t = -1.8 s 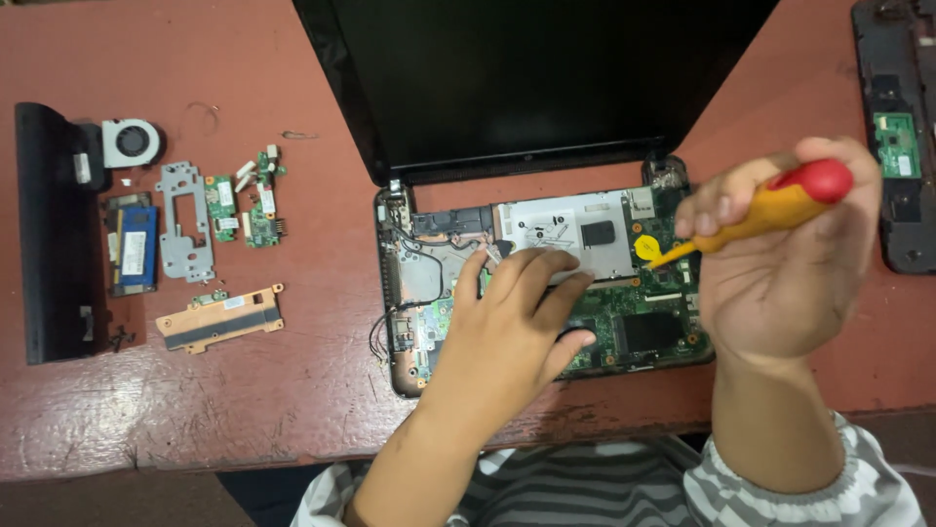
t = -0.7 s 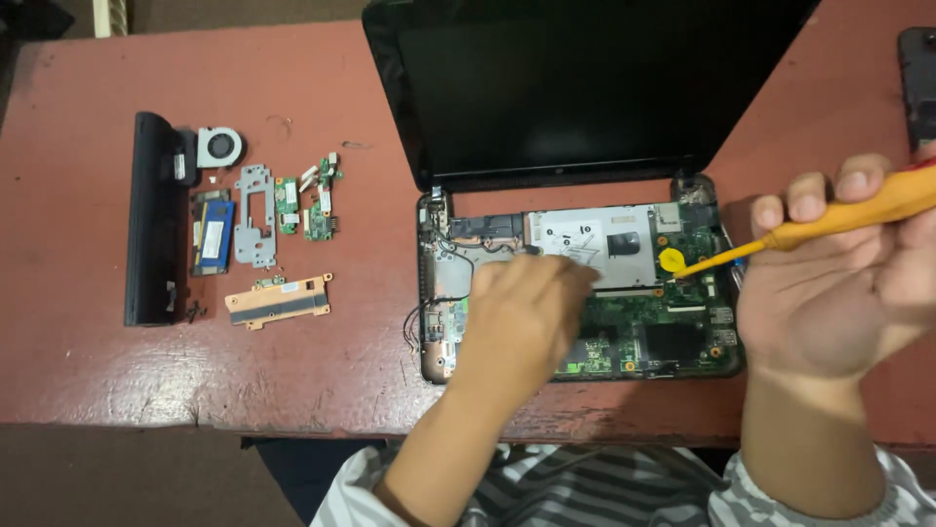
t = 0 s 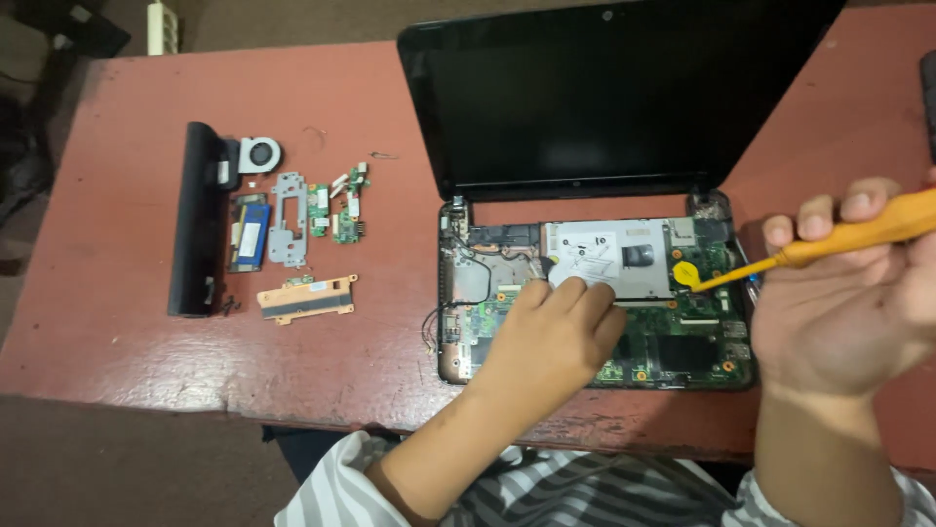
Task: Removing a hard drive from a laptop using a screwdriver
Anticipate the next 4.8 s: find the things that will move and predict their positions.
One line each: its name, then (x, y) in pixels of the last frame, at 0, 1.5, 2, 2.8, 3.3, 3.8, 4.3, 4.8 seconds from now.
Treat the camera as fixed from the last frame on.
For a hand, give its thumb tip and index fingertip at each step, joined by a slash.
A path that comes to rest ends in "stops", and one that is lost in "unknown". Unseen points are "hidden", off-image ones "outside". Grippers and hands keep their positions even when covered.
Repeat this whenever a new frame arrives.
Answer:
yellow screwdriver with red cap: (834, 242) (824, 248) (824, 248) (858, 251) (825, 201) (783, 194) (607, 194) (605, 200)
left hand: (585, 311)/(596, 328) (591, 318)/(588, 328) (307, 136)/(302, 137) (402, 134)/(411, 138) (533, 275)/(542, 258) (539, 288)/(544, 264) (536, 290)/(531, 273) (543, 275)/(535, 270)
right hand: (930, 221)/(880, 209) (917, 229)/(903, 184) (913, 228)/(905, 190) outside/(924, 228) (933, 178)/(843, 179) (823, 177)/(816, 166) (593, 195)/(641, 147) (584, 216)/(632, 157)

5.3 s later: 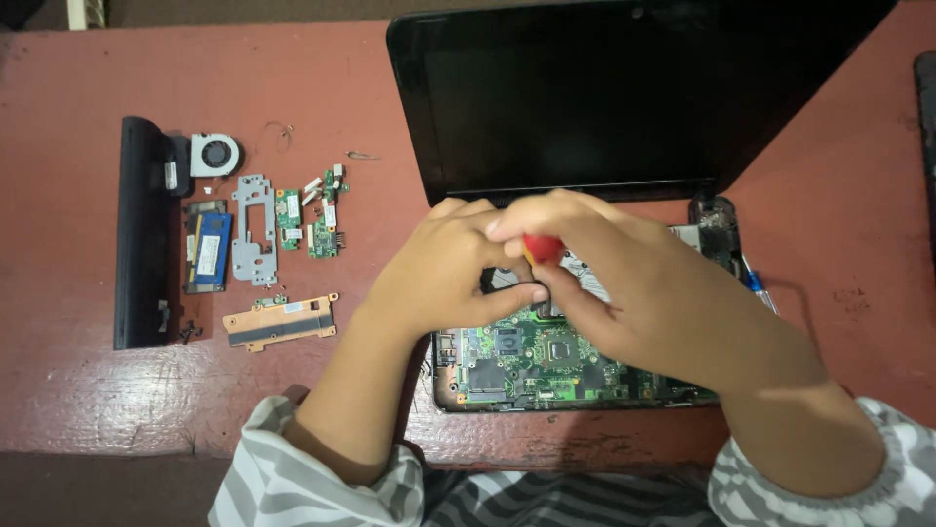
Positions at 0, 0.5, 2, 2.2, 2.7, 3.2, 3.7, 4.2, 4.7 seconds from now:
yellow screwdriver with red cap: (537, 252) (580, 227) (585, 235) (604, 236) (585, 229) (600, 241) (603, 235) (581, 225) (572, 231)
left hand: (544, 296)/(526, 289) (543, 296)/(528, 289) (541, 278)/(547, 265) (545, 274)/(545, 267) (544, 277)/(547, 265) stops
right hand: (540, 270)/(497, 235) (578, 235)/(558, 154) (632, 226)/(587, 209) (592, 226)/(621, 217) (610, 219)/(593, 181) (656, 226)/(623, 210) (588, 241)/(638, 199) (619, 217)/(596, 189) (563, 243)/(581, 196)

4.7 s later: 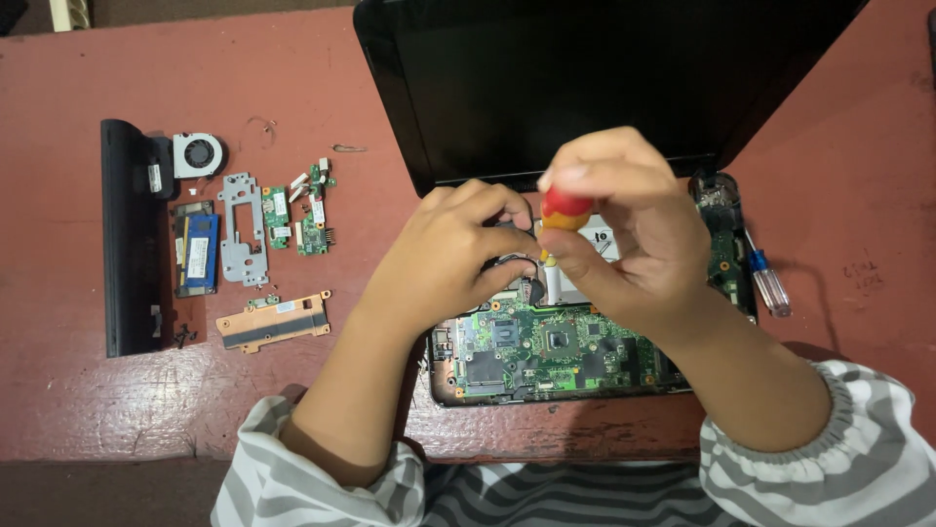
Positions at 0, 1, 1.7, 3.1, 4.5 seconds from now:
yellow screwdriver with red cap: (560, 220) (569, 228) (630, 196) (814, 289) (907, 114)
left hand: (534, 268)/(537, 253) (541, 269)/(528, 253) (543, 271)/(539, 260) (530, 252)/(526, 250) (572, 276)/(558, 251)
right hand: (551, 233)/(567, 183) (538, 258)/(591, 195) (639, 209)/(709, 158) (858, 283)/outside outside/(868, 92)

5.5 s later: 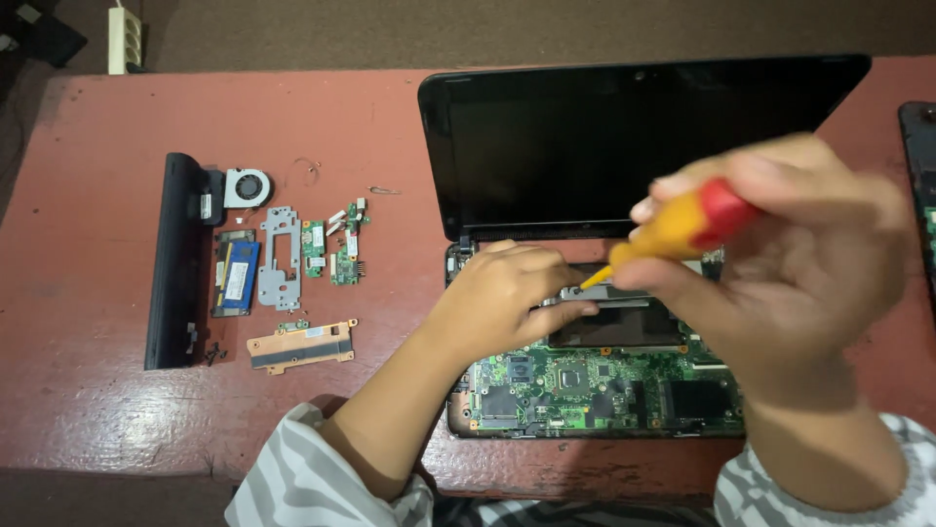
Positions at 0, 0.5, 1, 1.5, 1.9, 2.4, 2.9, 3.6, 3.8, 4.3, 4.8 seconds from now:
yellow screwdriver with red cap: (661, 239) (641, 218) (650, 231) (671, 240) (658, 231) (657, 241) (655, 241) (659, 240) (648, 244) (676, 250) (659, 248)
hard drive in silver caddy: (607, 288) (605, 294) (614, 289) (588, 286) (605, 293) (611, 291) (597, 292) (591, 296) (595, 295) (591, 290) (612, 292)
left hand: (592, 311)/(584, 285) (587, 313)/(576, 291) (588, 311)/(579, 285) (578, 296)/(576, 268) (581, 304)/(575, 282) stops
right hand: (626, 273)/(754, 178) (637, 236)/(639, 170) (684, 215)/(618, 176) (639, 241)/(633, 200) (636, 262)/(661, 187) (681, 226)/(645, 219) (660, 240)/(687, 201) (649, 236)/(680, 198) (637, 266)/(673, 199) (659, 263)/(648, 244) (672, 270)/(674, 199)

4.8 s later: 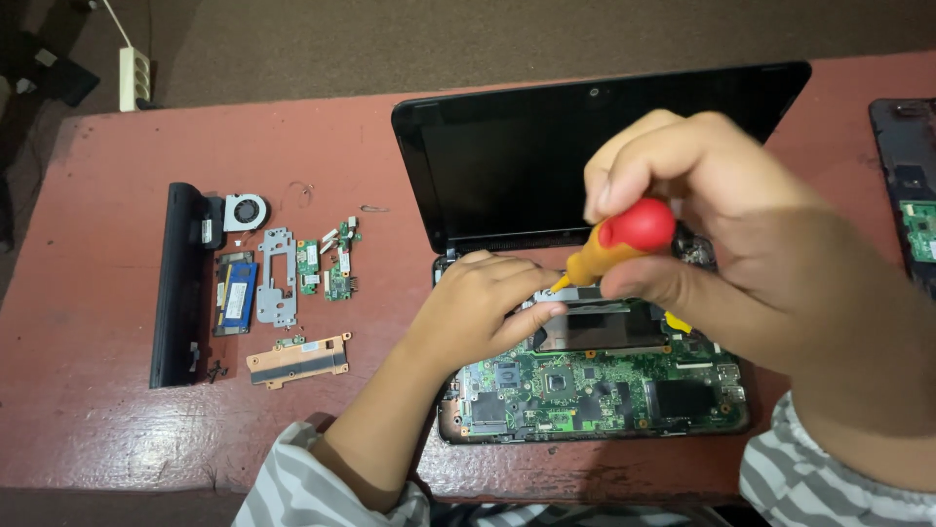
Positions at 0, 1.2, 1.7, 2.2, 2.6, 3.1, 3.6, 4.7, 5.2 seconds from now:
yellow screwdriver with red cap: (604, 250) (615, 236) (605, 232) (600, 242) (693, 203) (693, 227) (721, 230) (805, 256) (776, 249)
hard drive in silver caddy: (591, 296) (593, 294) (597, 292) (596, 300) (603, 296) (606, 291) stops
left hand: (561, 308)/(564, 281) (563, 310)/(540, 298) (564, 312)/(553, 290) (562, 312)/(563, 286) (562, 308)/(569, 280) (541, 294)/(572, 286) (572, 329)/(575, 299) (557, 301)/(573, 287) (559, 304)/(574, 288)
right hand: (616, 270)/(615, 205) (601, 253)/(610, 216) (597, 253)/(628, 174) (570, 256)/(596, 183) (694, 199)/(758, 55) (716, 204)/(744, 122) (751, 210)/(793, 137) (850, 233)/(796, 228) (850, 243)/(820, 208)

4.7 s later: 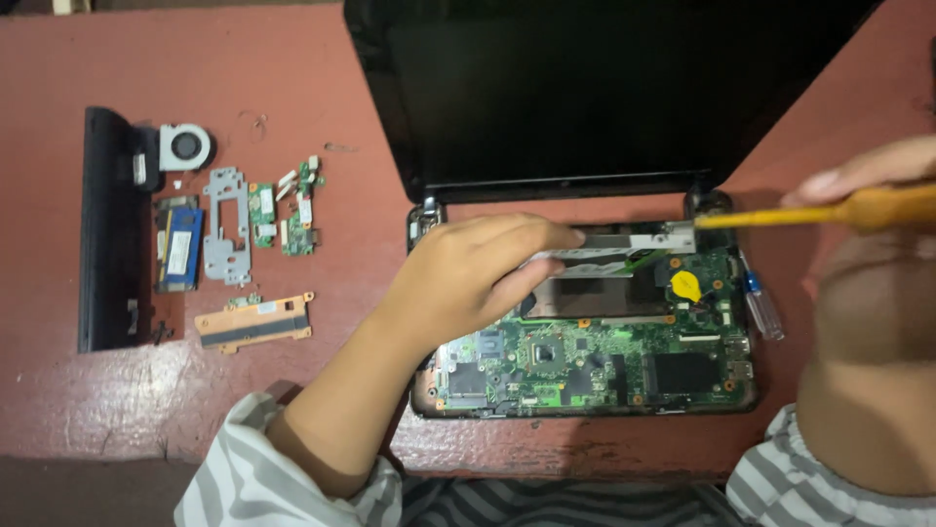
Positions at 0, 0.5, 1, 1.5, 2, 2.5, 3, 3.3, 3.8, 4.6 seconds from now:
yellow screwdriver with red cap: (856, 212) (835, 203) (811, 119) (780, 123) (810, 130) (827, 151) (814, 125) (807, 139) (824, 156) (796, 137)
right hand: (925, 185)/(845, 179) outside/(898, 150) (774, 145)/outside (777, 75)/(785, 64) (888, 41)/(771, 30) outside/(904, 44) outside/(859, 43) (814, 137)/(801, 64) (892, 85)/(854, 90) (809, 91)/(876, 6)

